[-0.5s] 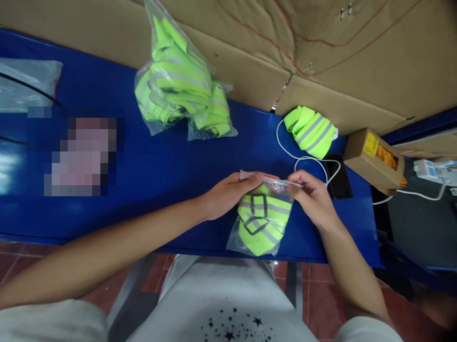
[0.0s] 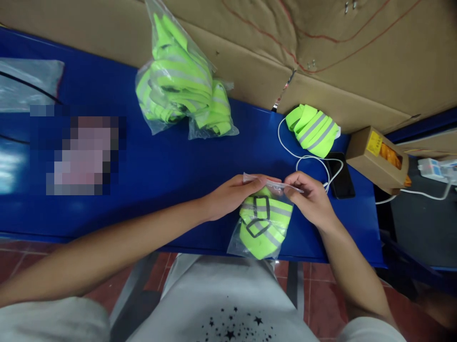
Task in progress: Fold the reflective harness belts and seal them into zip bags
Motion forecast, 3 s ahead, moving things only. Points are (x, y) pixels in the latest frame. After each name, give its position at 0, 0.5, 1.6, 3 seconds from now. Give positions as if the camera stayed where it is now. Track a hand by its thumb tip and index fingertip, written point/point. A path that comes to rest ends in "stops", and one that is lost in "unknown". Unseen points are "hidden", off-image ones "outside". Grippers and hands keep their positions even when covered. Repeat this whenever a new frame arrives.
clear zip bag with folded neon harness belt: (263, 220) (263, 221) (267, 223) (262, 235)
left hand: (272, 180)/(282, 184) (273, 181)/(280, 184) (271, 184)/(275, 183) (267, 190)/(264, 195)
right hand: (283, 188)/(285, 191) (282, 187)/(285, 191) (282, 189)/(284, 192) (274, 201)/(274, 198)

